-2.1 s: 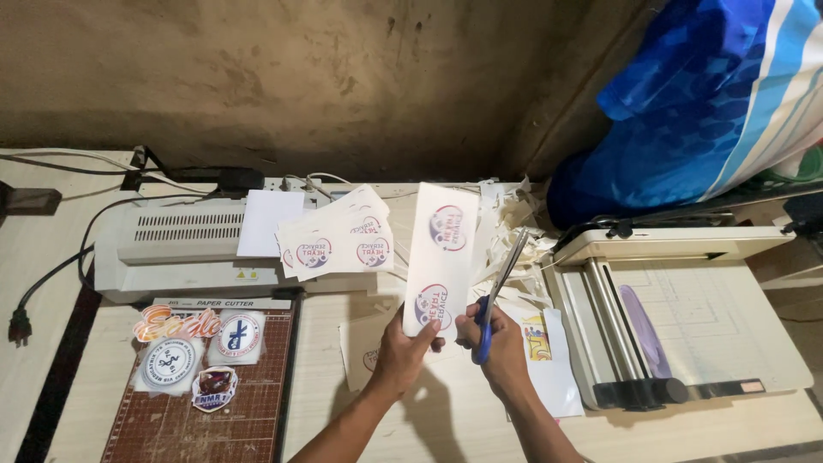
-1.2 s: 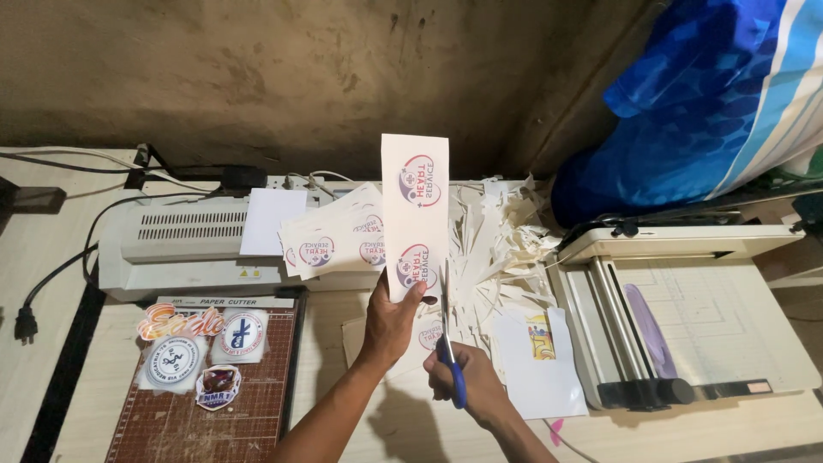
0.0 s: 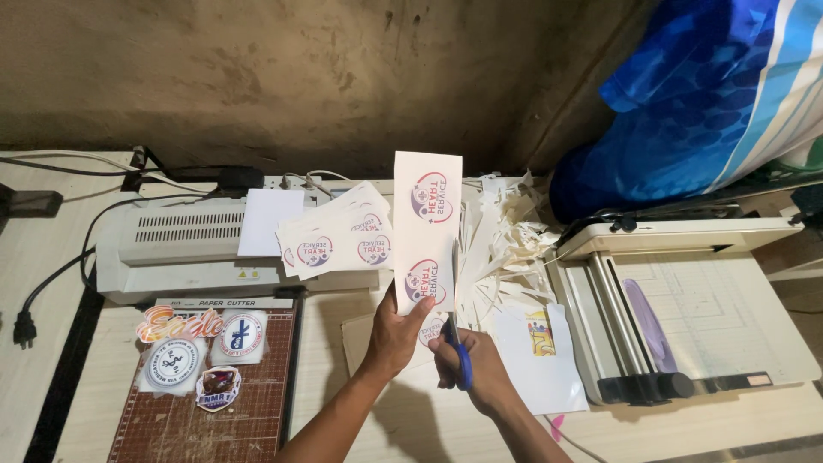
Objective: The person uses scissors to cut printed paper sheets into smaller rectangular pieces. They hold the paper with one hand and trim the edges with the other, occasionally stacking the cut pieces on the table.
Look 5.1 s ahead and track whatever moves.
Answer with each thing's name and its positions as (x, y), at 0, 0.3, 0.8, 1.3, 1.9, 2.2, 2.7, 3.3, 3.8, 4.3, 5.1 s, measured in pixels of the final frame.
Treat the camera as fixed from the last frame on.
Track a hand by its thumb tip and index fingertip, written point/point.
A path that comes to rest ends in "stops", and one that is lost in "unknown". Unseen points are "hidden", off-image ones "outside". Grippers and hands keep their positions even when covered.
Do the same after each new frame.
blue-handled scissors: (455, 319) (455, 321) (466, 312) (467, 308) (477, 289) (477, 289) (497, 275) (529, 277) (484, 299) (438, 345) (449, 336)
paper strip with two heart logos: (427, 233) (425, 237) (435, 253) (436, 254) (446, 268) (446, 268) (444, 273) (430, 269) (387, 284) (365, 274) (379, 278)
left hand: (430, 298)/(426, 277) (431, 302)/(426, 280) (442, 323)/(438, 302) (438, 321)/(436, 300) (446, 335)/(440, 304) (447, 335)/(443, 307) (432, 335)/(429, 307) (362, 310)/(391, 273) (434, 305)/(428, 292) (418, 283)/(413, 268) (430, 291)/(426, 275)
right hand: (430, 340)/(442, 359) (429, 343)/(442, 361) (439, 324)/(448, 345) (439, 323)/(444, 340) (450, 301)/(447, 304) (449, 301)/(449, 312) (475, 287)/(470, 299) (494, 291)/(500, 290) (452, 318)/(455, 319) (416, 372)/(423, 377) (424, 356)/(435, 369)

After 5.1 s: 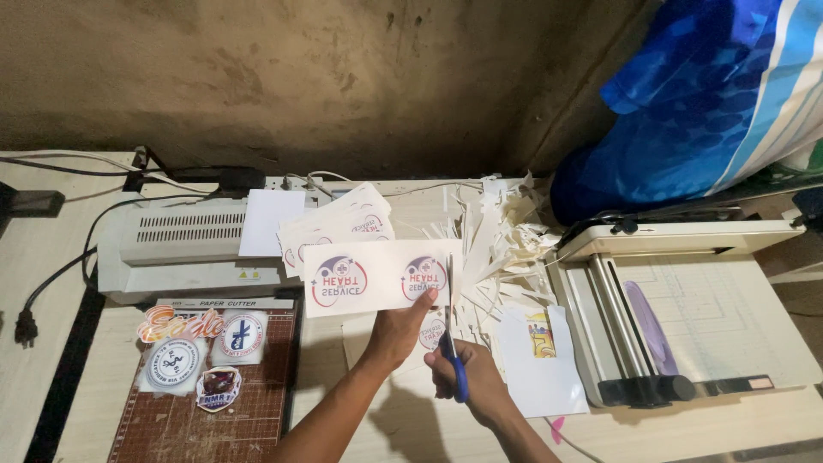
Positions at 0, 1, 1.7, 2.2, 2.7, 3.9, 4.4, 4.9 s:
blue-handled scissors: (450, 334) (491, 298) (491, 291) (441, 349) (439, 345) (451, 330) (465, 313) (467, 314)
paper strip with two heart logos: (381, 277) (405, 279) (437, 266) (401, 248) (408, 246) (425, 263) (441, 270) (439, 279)
left hand: (432, 290)/(428, 274) (425, 324)/(438, 308) (438, 332)/(434, 297) (410, 287)/(403, 263) (415, 290)/(412, 266) (429, 310)/(424, 280) (437, 323)/(432, 291) (413, 321)/(429, 293)
right hand: (425, 354)/(436, 367) (462, 320)/(462, 323) (457, 310)/(459, 315) (420, 376)/(424, 378) (420, 372)/(426, 380) (426, 351)/(442, 369) (440, 327)/(447, 349) (444, 334)/(449, 348)

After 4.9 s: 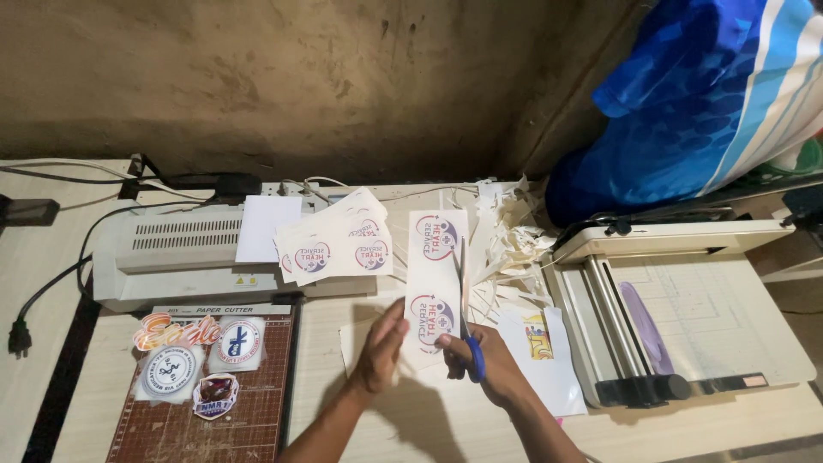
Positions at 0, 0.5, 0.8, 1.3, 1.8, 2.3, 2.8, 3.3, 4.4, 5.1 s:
blue-handled scissors: (464, 315) (455, 327) (453, 328) (454, 327) (465, 308) (510, 276) (493, 290) (469, 332) (444, 319) (442, 304)
paper strip with two heart logos: (436, 280) (425, 287) (424, 288) (425, 292) (438, 300) (438, 327) (412, 302) (337, 248) stops
left hand: (410, 323)/(426, 295) (424, 282)/(397, 249) (420, 286)/(393, 253) (421, 287)/(396, 252) (438, 294)/(422, 255) (442, 312)/(435, 275) (366, 306)/(368, 301) (297, 254)/(278, 242) (310, 272)/(309, 208) (305, 269)/(310, 208)
right hand: (441, 336)/(447, 350) (432, 345)/(440, 360) (429, 346)/(443, 367) (430, 346)/(430, 357) (443, 321)/(439, 331) (480, 293)/(482, 296) (467, 307)/(470, 308) (457, 353)/(472, 360) (471, 339)/(461, 310) (389, 284)/(392, 286)

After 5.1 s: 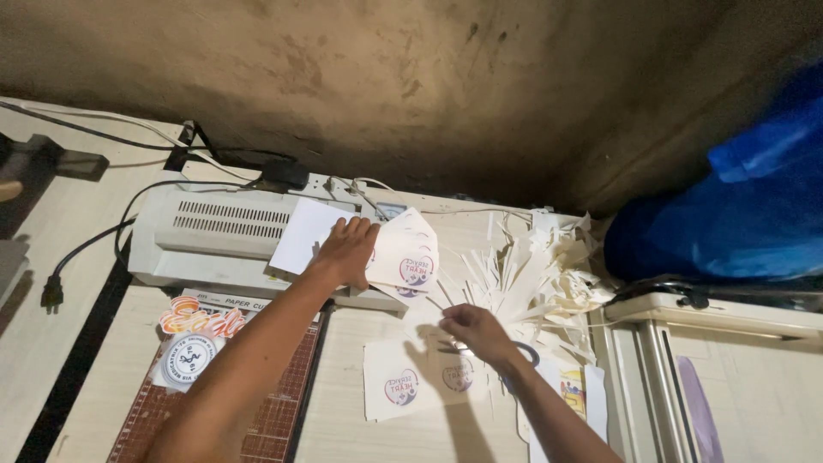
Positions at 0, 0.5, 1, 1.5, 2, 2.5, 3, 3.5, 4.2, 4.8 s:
stack of trimmed heart-logo paper strips: (390, 252) (390, 252) (390, 246) (391, 246) (399, 237) (455, 232) (440, 302) (461, 409) (464, 417) (461, 440)
left hand: (356, 287)/(372, 223) (357, 279)/(375, 220) (356, 282)/(378, 214) (358, 281)/(382, 215) (363, 276)/(380, 196) (348, 273)/(344, 206) (374, 302)/(398, 282) (424, 415)/(423, 394) (426, 438)/(426, 417) (441, 424)/(443, 401)
right hand: (443, 323)/(443, 321) (417, 274)/(418, 281) (413, 251)/(418, 249) (409, 254)/(431, 242) (409, 241)/(413, 236) (470, 230)/(474, 220) (480, 312)/(483, 301) (503, 417)/(503, 409) (497, 447)/(502, 414) (477, 454)/(481, 438)

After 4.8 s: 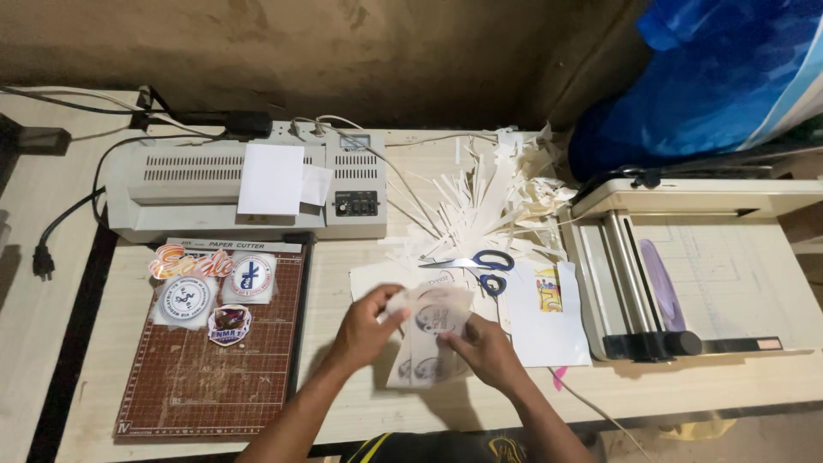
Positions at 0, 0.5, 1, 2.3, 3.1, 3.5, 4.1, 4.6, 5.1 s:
stack of trimmed heart-logo paper strips: (431, 334) (436, 312) (421, 313) (433, 340) (429, 334) (431, 343) (432, 343) (419, 307) (414, 285)
left hand: (406, 318)/(408, 300) (426, 330)/(416, 300) (389, 319)/(382, 295) (393, 351)/(388, 320) (404, 342)/(391, 335) (399, 334)/(395, 333) (389, 337)/(388, 335) (377, 298)/(375, 295) (370, 285)/(374, 275)
right hand: (443, 339)/(448, 329) (441, 321)/(446, 298) (463, 340)/(461, 325) (475, 353)/(470, 336) (468, 333)/(470, 330) (467, 326)/(465, 331) (476, 326)/(472, 329) (449, 314)/(454, 304) (447, 290)/(447, 279)

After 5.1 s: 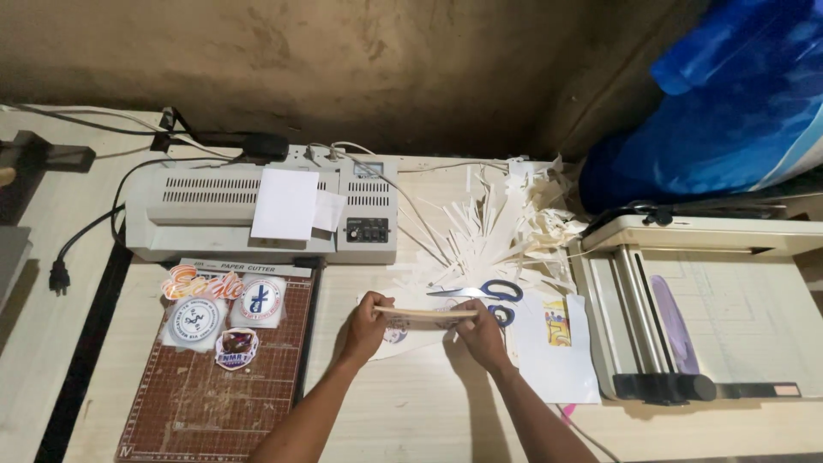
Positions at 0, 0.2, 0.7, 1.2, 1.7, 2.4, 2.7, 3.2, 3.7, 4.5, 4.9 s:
blue-handled scissors: (478, 293) (478, 293) (478, 293) (478, 293) (468, 282) (478, 294) (453, 330) (493, 330) (508, 345) (495, 332) (508, 313)
stack of trimmed heart-logo paper strips: (426, 315) (425, 313) (420, 302) (360, 206) (343, 176) (353, 184) stops
paper strip with two heart logos: (418, 327) (418, 327) (418, 327) (418, 327) (418, 327) (418, 327) (418, 327) (419, 313) (420, 300) (424, 308) (433, 313)
left hand: (382, 313)/(386, 303) (386, 319)/(389, 298) (379, 304)/(378, 293) (322, 207)/(318, 196) (311, 175)/(286, 148) (400, 342)/(403, 313) (400, 345)/(403, 316) (402, 340)/(399, 324) (398, 306)/(393, 309) (400, 314)/(398, 316) (400, 320)/(379, 290)
right hand: (459, 323)/(460, 311) (454, 324)/(459, 311) (458, 309)/(461, 298) (439, 272)/(440, 259) (480, 282)/(481, 269) (488, 318)/(494, 301) (465, 355)/(470, 327) (496, 336)/(492, 340) (494, 354)/(490, 363) (501, 322)/(479, 339) (473, 331)/(476, 324)

